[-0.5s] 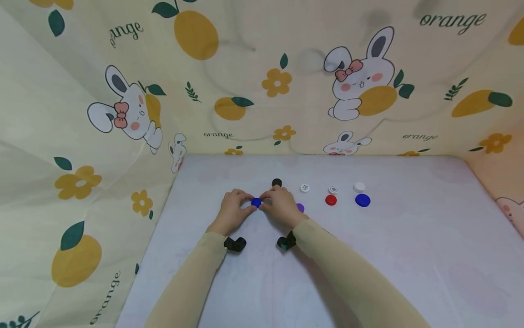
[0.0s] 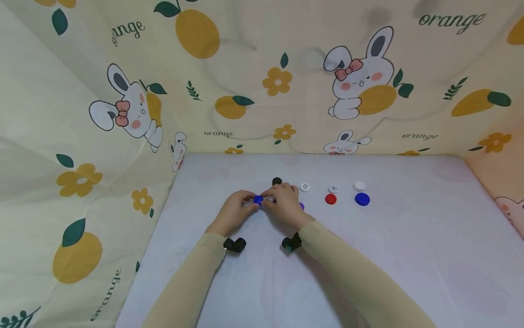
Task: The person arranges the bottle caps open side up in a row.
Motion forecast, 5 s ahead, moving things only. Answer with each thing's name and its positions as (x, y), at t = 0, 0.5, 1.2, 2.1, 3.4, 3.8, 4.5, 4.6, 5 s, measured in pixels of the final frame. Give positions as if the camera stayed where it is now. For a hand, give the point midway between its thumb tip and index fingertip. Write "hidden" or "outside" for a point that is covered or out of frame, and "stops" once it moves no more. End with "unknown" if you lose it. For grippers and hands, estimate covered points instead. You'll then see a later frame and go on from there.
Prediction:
small blue bottle cap: (258, 200) (270, 213) (270, 217) (267, 220) (266, 231) stops
left hand: (262, 201) (273, 215) (274, 219) (269, 218) (270, 231) (271, 214) (280, 205) stops
right hand: (265, 200) (276, 215) (277, 217) (274, 221) (274, 232) (285, 212) (286, 205) stops

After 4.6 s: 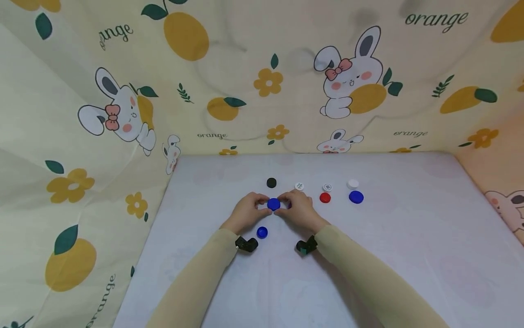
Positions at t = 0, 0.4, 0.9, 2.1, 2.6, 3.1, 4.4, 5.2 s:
large blue bottle cap: (273, 204) (273, 204) (273, 205) (276, 212) (275, 208) (276, 208) (275, 216) (275, 229)
left hand: (275, 205) (275, 206) (274, 206) (277, 213) (276, 208) (276, 209) (279, 218) (279, 230)
right hand: (281, 205) (280, 206) (280, 206) (283, 214) (284, 211) (285, 208) (282, 217) (283, 229)

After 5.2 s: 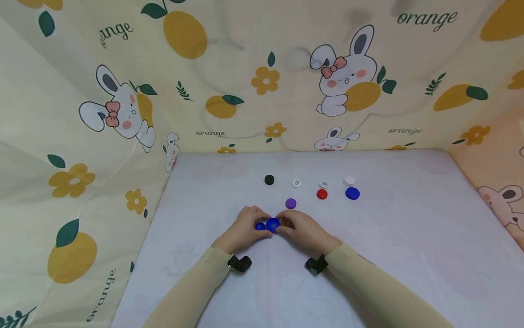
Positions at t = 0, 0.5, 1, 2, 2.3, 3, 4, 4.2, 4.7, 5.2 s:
purple bottle cap: (291, 203) (291, 203) (291, 203) (291, 203) (291, 203) (289, 205) (283, 213) stops
left hand: (277, 226) (272, 228) (272, 226) (293, 204) (292, 205) (292, 206) (286, 214) (287, 214) (287, 208) (287, 208)
right hand: (281, 225) (279, 227) (280, 226) (299, 203) (298, 204) (296, 207) (289, 214) (290, 213) stops

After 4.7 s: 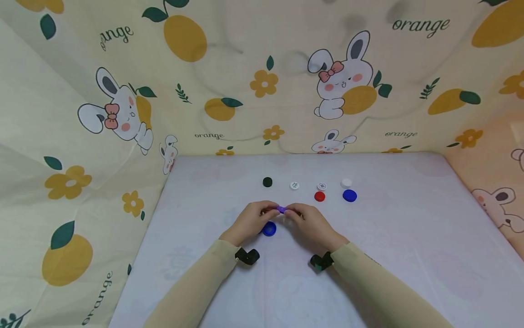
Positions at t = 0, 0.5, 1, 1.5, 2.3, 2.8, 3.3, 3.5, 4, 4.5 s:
purple bottle cap: (282, 210) (282, 211) (281, 208) (283, 209) (284, 223) (283, 227) stops
left hand: (285, 210) (285, 210) (284, 208) (285, 208) (286, 223) (285, 228) (284, 229) (283, 220) (272, 188) (268, 183)
right hand: (289, 212) (291, 212) (289, 207) (290, 210) (290, 225) (290, 228) (288, 229) (288, 221) (281, 185) (275, 179)

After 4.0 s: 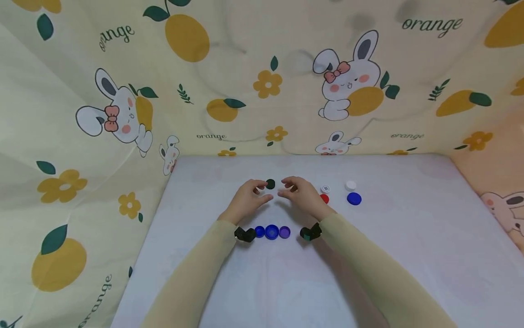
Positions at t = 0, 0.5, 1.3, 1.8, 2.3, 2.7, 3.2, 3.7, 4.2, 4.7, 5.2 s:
black bottle cap: (270, 184) (269, 183) (269, 185) (272, 190) (274, 197) (274, 197) (275, 193) (276, 197) (289, 202) (300, 219) (297, 227)
left hand: (275, 190) (271, 185) (272, 188) (274, 193) (278, 200) (277, 200) (278, 192) (279, 197) (293, 200) (304, 221) (300, 229)
right hand: (285, 188) (278, 181) (277, 187) (279, 192) (281, 200) (283, 201) (283, 196) (286, 197) (298, 202) (309, 217) (304, 229)

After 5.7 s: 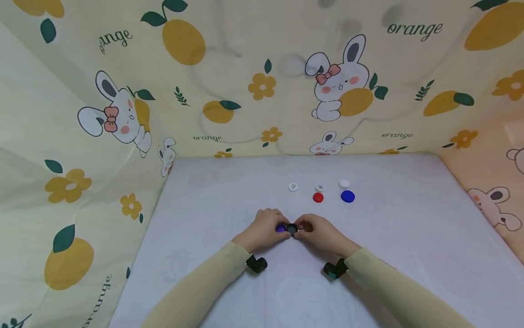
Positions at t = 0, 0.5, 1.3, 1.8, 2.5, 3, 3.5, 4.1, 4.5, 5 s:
white printed bottle cap: (293, 187) (293, 187) (293, 187) (293, 187) (293, 186) (290, 188) (289, 187) (291, 204) stops
left hand: (295, 230) (294, 226) (290, 204) (288, 196) (293, 189) (295, 188) (294, 189) (295, 205) stops
right hand: (299, 231) (300, 228) (303, 200) (301, 188) (301, 187) (297, 190) (295, 189) (297, 205) stops

